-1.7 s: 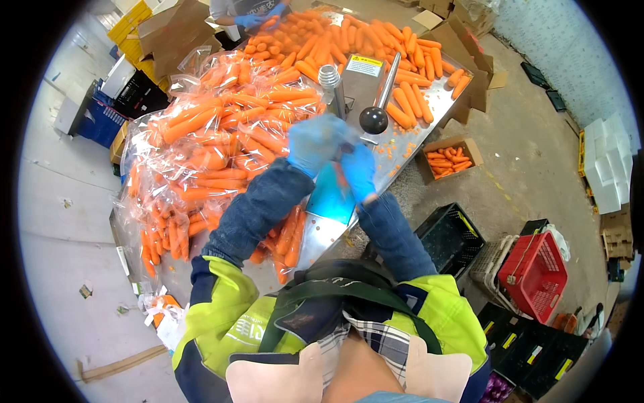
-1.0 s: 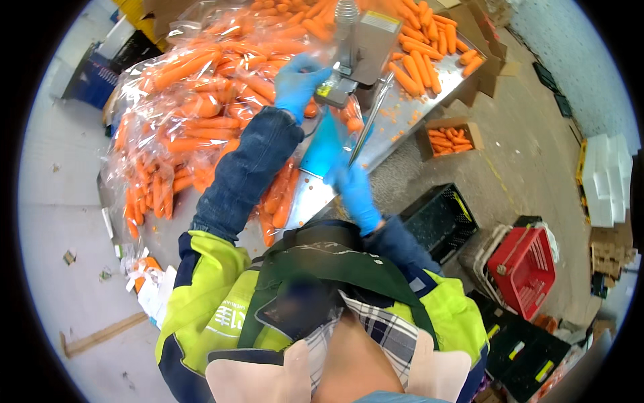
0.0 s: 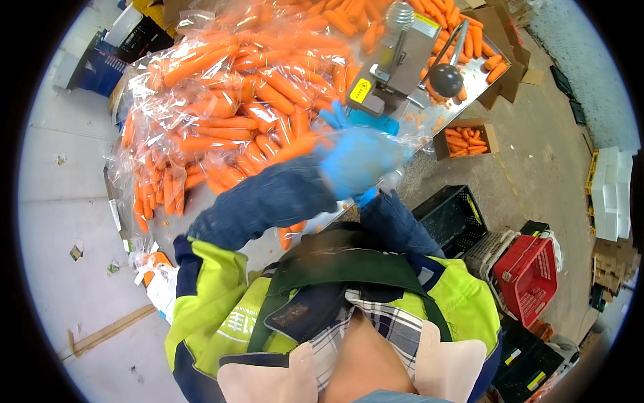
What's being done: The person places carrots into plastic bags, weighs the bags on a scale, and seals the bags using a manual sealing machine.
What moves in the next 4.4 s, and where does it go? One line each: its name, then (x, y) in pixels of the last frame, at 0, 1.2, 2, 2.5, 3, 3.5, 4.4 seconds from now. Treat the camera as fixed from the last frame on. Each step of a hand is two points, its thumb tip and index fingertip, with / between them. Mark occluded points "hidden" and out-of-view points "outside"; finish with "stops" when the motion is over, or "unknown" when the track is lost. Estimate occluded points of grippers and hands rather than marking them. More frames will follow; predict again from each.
clear bag of carrots: (299, 149) (345, 133) (343, 143) hidden hidden hidden hidden
clear bag of carrots: (198, 60) (198, 60) (200, 52) (334, 131) (215, 249) outside outside
left hand: (380, 156)/(386, 148) (409, 143)/(408, 135) (148, 33)/(146, 25) (356, 169)/(354, 94) (230, 259)/(197, 261) outside (243, 401)/outside
right hand: (338, 152)/(340, 129) (385, 137)/(389, 120) (385, 178)/(403, 161) (353, 135)/(339, 129) (236, 219)/(225, 212) (250, 248)/(246, 242) (245, 259)/(242, 255)

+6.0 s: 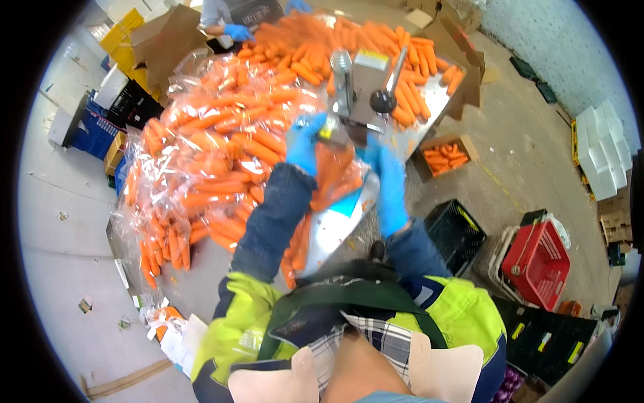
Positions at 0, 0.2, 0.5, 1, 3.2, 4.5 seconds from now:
sealing machine lever with black knob: (383, 100) (384, 105) (358, 188) (382, 98) stops
left hand: (319, 119)/(318, 116) (320, 118)/(319, 116) (323, 116)/(321, 113) (246, 171)/(244, 147) (395, 172)/(402, 162) (189, 138)/(185, 134)
right hand: (376, 137)/(367, 126) (367, 100)/(358, 92) (351, 173)/(343, 178) (360, 156)/(355, 155) (369, 173)/(368, 161) (272, 216)/(271, 170)

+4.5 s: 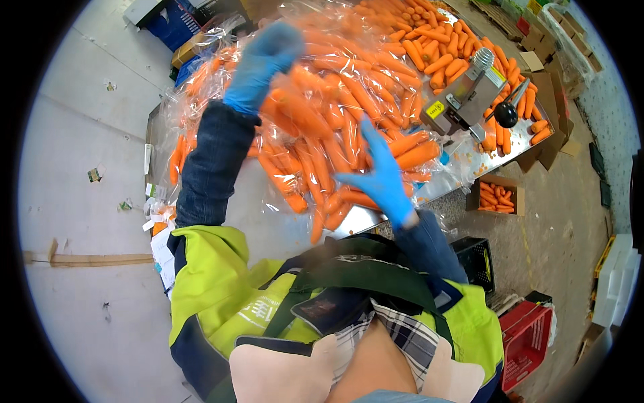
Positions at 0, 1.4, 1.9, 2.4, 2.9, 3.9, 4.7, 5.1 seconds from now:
sealing machine lever with black knob: (506, 114) (484, 147) (507, 114) stops
clear bag of long carrots: (297, 111) (411, 164) (409, 148) (376, 158) (400, 141) stops
left hand: (302, 49)/(299, 43) (433, 105)/(427, 103) (465, 160)/(469, 157) (262, 107)/(259, 112) (241, 107)/(232, 110) (246, 140)/(254, 137) (265, 130)/(272, 121) (268, 132)/(277, 132)
right hand: (342, 166)/(363, 122) (474, 132)/(455, 122) (436, 165)/(442, 152) (395, 169)/(403, 156) (332, 153)/(335, 127) (324, 149)/(331, 127) (328, 138)/(329, 127) (332, 132)/(337, 123)

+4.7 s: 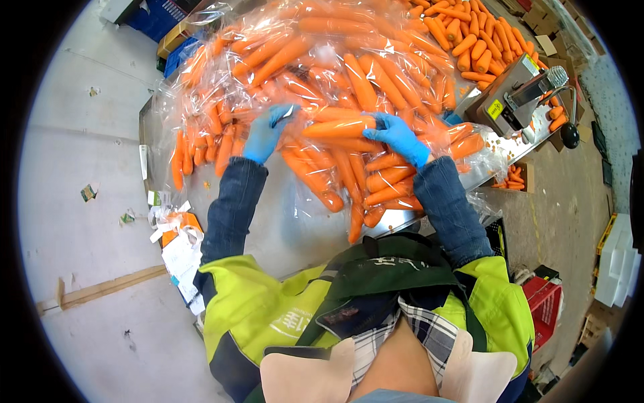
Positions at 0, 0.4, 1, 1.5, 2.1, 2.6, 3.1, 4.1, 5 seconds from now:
left hand: (287, 121)/(293, 110) (292, 124)/(301, 123) (287, 136)/(294, 139) (300, 136)/(307, 130) (308, 135)/(316, 122) (346, 152)/(360, 123) (352, 147)/(375, 123) (331, 143)/(348, 127) (336, 142)/(361, 136)

